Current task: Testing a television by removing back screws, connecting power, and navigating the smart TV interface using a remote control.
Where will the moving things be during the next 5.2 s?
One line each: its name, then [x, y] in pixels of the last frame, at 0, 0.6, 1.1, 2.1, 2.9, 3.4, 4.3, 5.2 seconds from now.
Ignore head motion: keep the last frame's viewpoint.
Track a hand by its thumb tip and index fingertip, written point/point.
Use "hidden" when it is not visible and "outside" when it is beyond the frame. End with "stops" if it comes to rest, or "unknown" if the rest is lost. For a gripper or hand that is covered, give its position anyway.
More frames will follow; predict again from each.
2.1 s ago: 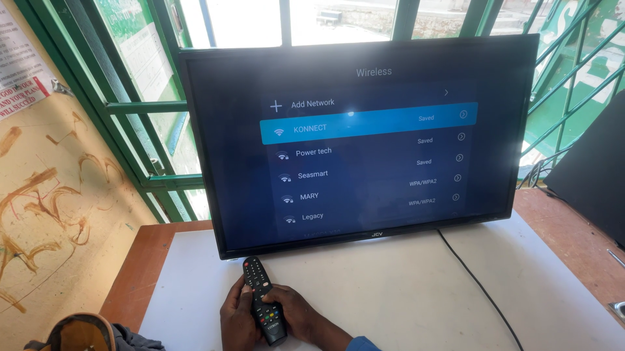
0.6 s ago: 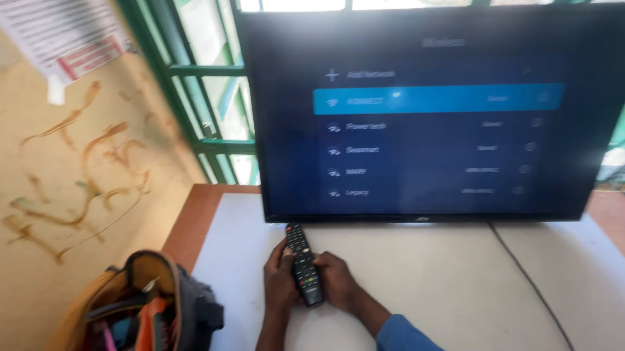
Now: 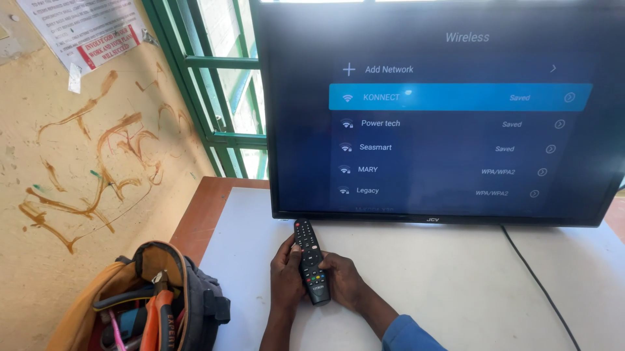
right hand: [320, 264]/[306, 260] [316, 259]/[310, 261] [316, 267]/[310, 264] [311, 259]/[299, 260] [303, 270]/[299, 259] [308, 258]/[302, 263] [308, 257]/[302, 260] [307, 252]/[301, 259]

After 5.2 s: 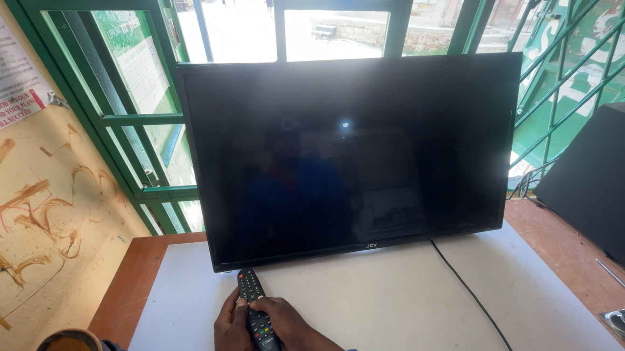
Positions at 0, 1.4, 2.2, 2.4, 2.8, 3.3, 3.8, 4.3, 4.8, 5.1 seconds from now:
right hand: [252, 302]/[246, 311] [256, 308]/[252, 312] [255, 307]/[258, 316] [255, 308]/[257, 316] [254, 308]/[250, 313] [254, 309]/[246, 310] [258, 315]/[255, 312] [258, 309]/[254, 312] [256, 306]/[253, 314] [261, 302]/[258, 311]

